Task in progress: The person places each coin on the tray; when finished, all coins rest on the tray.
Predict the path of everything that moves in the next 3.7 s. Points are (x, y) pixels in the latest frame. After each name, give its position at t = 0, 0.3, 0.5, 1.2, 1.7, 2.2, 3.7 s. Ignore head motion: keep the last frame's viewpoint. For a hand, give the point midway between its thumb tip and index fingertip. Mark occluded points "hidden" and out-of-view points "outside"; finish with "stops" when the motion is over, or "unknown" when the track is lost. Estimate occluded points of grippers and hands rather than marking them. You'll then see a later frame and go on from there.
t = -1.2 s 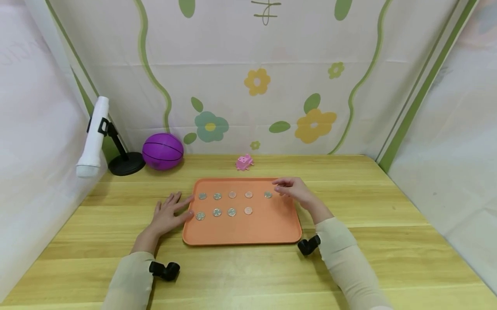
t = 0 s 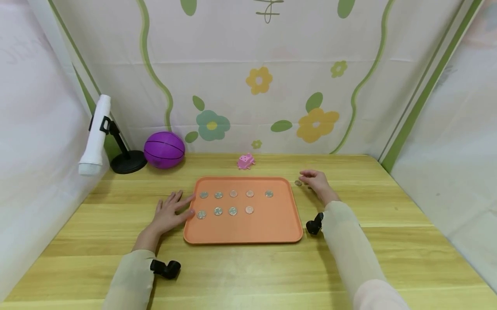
silver coin: (298, 183) (298, 183) (298, 183) (298, 183) (300, 183) (301, 183) (269, 206)
right hand: (301, 176) (300, 179) (298, 180) (298, 184) (300, 184) (300, 183) (269, 207)

